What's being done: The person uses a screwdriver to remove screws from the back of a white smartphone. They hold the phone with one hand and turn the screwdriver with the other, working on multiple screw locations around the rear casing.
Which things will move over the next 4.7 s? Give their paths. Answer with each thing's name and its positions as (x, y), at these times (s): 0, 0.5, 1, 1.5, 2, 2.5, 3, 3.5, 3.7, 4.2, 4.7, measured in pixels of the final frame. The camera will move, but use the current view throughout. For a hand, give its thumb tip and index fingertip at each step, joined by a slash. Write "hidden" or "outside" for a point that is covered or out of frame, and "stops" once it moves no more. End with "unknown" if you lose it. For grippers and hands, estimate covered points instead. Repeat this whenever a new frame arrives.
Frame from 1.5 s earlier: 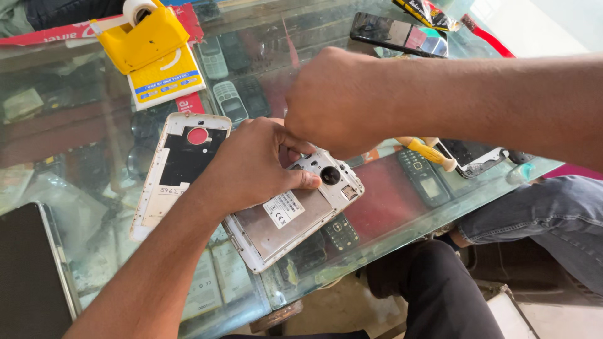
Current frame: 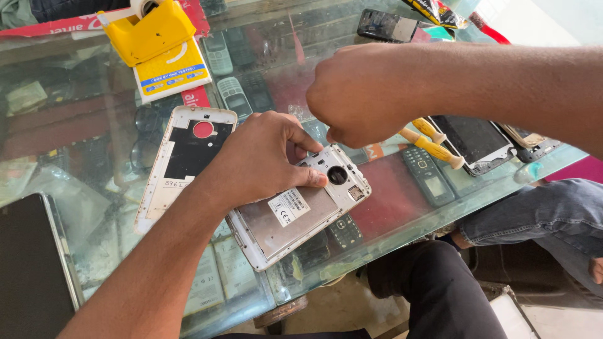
green-handled screwdriver: hidden hidden hidden hidden (398, 154) (377, 168) (373, 170) (386, 177) (388, 181) (381, 174) (381, 171)
left hand: (325, 186)/(314, 153) (325, 186)/(314, 156) (324, 186)/(314, 151) (321, 187)/(307, 158) (315, 147)/(317, 136) (346, 171)/(354, 154) (346, 165)/(348, 156) (357, 176)/(359, 167) (360, 179)/(362, 171) (348, 168)/(344, 161) (336, 153)/(327, 150)
right hand: (340, 139)/(358, 119) (324, 136)/(362, 121) (355, 139)/(352, 125) (338, 147)/(347, 136) (376, 158)/(376, 128) (364, 174)/(362, 149) (362, 179)/(361, 154) (372, 179)/(377, 164) (375, 178)/(378, 166) (360, 175)/(372, 159) (363, 170)/(373, 156)

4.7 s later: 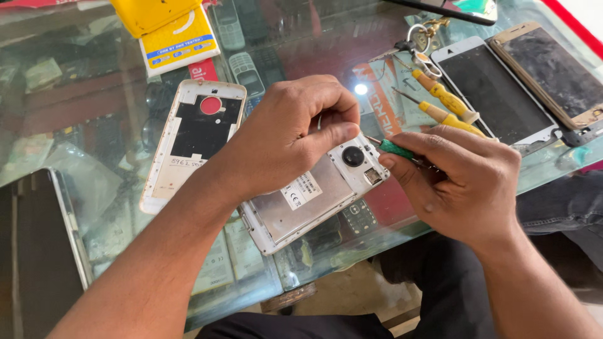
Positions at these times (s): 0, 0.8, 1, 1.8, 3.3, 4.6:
green-handled screwdriver: (403, 153) (400, 159) (401, 159) (433, 116) (433, 164) (415, 126)
left hand: (353, 131)/(343, 128) (351, 146)/(351, 143) (349, 149)/(353, 142) (333, 113)/(331, 114) (348, 185)/(370, 140) (351, 168)/(358, 119)
right hand: (382, 151)/(394, 135) (375, 168)/(391, 141) (375, 167)/(392, 142) (428, 122)/(439, 107) (429, 176)/(420, 152) (403, 144)/(404, 138)

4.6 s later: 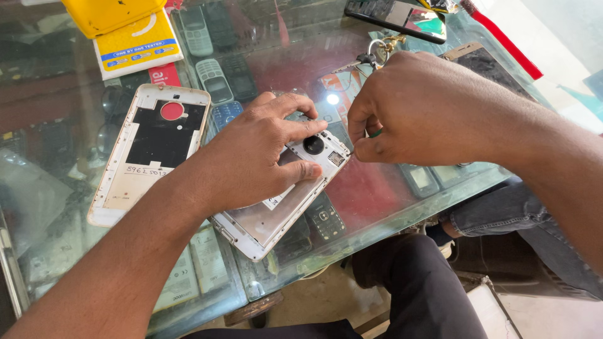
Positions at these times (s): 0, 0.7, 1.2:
right hand: (365, 151)/(366, 146) (366, 137)/(397, 132) (379, 145)/(388, 141)

